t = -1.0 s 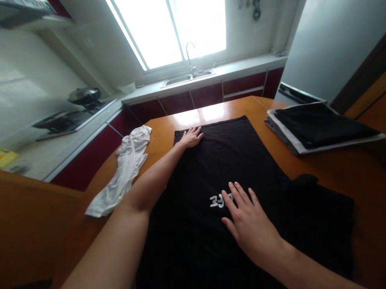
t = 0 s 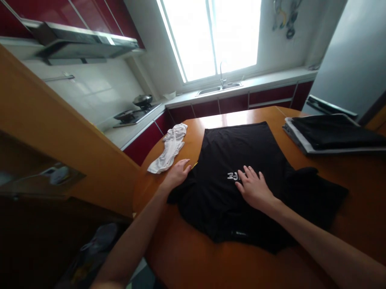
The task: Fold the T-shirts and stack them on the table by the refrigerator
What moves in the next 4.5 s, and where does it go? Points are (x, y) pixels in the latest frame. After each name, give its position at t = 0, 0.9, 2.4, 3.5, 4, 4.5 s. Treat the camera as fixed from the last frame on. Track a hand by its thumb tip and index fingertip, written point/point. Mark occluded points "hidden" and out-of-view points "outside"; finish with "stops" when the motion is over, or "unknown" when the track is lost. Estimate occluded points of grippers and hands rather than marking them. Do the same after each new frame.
left hand: (190, 166)/(189, 160) (185, 178)/(180, 179) (195, 168)/(199, 166) (210, 185)/(215, 173) (214, 171)/(215, 168) (215, 169)/(219, 166)
right hand: (237, 182)/(238, 171) (235, 182)/(237, 172) (226, 189)/(221, 185) (220, 196)/(219, 199) (224, 193)/(224, 198) (226, 189)/(226, 195)

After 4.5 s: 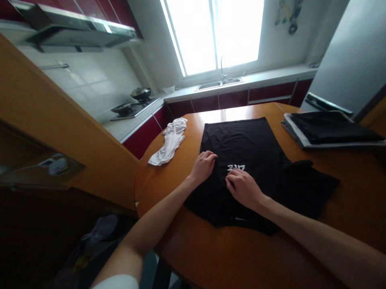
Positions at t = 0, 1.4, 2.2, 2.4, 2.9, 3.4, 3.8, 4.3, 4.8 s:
left hand: (216, 162)/(220, 159) (214, 165)/(214, 155) (224, 173)/(225, 160) stops
right hand: (227, 180)/(227, 185) (222, 192)/(222, 197) (224, 189)/(222, 191) (252, 158)/(246, 156) (328, 181)/(336, 181) (338, 177)/(349, 173) (336, 181)/(339, 173) (337, 181)/(341, 175) (287, 167)/(285, 155)

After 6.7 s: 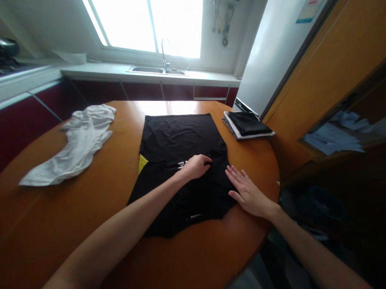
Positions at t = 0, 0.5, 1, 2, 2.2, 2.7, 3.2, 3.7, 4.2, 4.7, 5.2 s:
left hand: (209, 166)/(212, 162) (207, 167)/(210, 161) (192, 149)/(196, 143) (165, 150)/(165, 148) (153, 161)/(153, 161) (135, 156)/(139, 155) (132, 158)/(138, 155) (139, 159)/(143, 157) (160, 163)/(160, 161) (210, 153)/(208, 153) (218, 160)/(220, 156)
right hand: (229, 191)/(224, 171) (242, 189)/(236, 182) (247, 183)/(237, 174) (238, 191)/(236, 192) (242, 188)/(239, 191) (229, 186)/(224, 181) (215, 181)/(213, 184) (235, 161)/(229, 161) (219, 145)/(217, 146) (222, 142)/(221, 144) (219, 141)/(215, 139)

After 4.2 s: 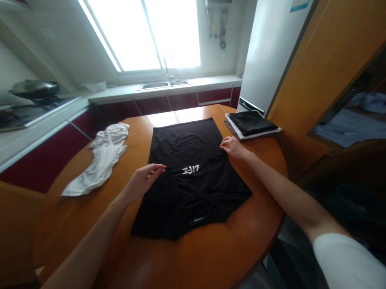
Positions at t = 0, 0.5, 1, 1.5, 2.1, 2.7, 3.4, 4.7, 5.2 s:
left hand: (164, 170)/(165, 168) (213, 157)/(211, 156) (220, 162)/(222, 158) (181, 156)/(182, 147) (168, 176)/(170, 165) (148, 166)/(150, 158) (145, 166)/(149, 161) (151, 169)/(157, 163) (175, 181)/(172, 166)
right hand: (221, 148)/(220, 149) (225, 144)/(224, 146) (222, 143)/(217, 141) (224, 143)/(222, 137) (204, 170)/(205, 157) (215, 154)/(219, 145) (235, 141)/(233, 137) (224, 145)/(221, 140) (208, 161)/(208, 150)

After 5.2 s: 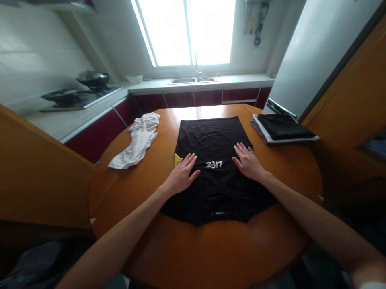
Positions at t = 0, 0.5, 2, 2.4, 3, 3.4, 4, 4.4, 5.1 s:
black T-shirt with yellow and white print: (213, 162) (214, 163) (215, 164) (215, 165) (215, 166) (216, 168) (216, 175) (212, 160) (212, 157)
left hand: (200, 171)/(197, 157) (203, 176)/(201, 161) (186, 227)/(200, 207) (162, 214)/(187, 210) (164, 214)/(175, 211) (161, 222)/(174, 218) (162, 194)/(165, 195) (178, 160)/(177, 159) (179, 155)/(178, 155)
right hand: (232, 158)/(233, 148) (228, 168)/(226, 155) (259, 215)/(249, 192) (271, 203)/(253, 197) (274, 202)/(261, 200) (279, 206)/(265, 206) (274, 176)/(268, 176) (245, 152)/(245, 153) (242, 146)/(242, 147)

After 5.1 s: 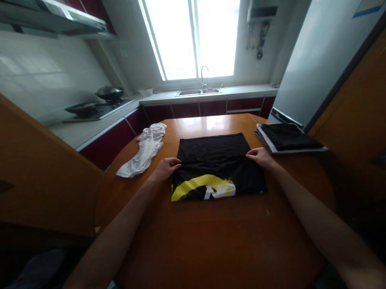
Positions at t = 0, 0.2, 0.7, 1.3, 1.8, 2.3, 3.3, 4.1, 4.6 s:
left hand: (183, 165)/(182, 164) (179, 162)/(177, 158) (176, 200)/(173, 201) (172, 199)/(169, 205) (186, 164)/(184, 165) (187, 166)/(186, 166) (206, 179)/(206, 167) (201, 171)/(203, 164) (177, 170)/(176, 172)
right hand: (246, 156)/(246, 157) (250, 153)/(250, 152) (265, 187)/(268, 193) (270, 190)/(273, 195) (251, 159)/(254, 161) (252, 157)/(253, 159) (224, 185)/(229, 169) (239, 166)/(238, 158) (254, 161)/(254, 159)

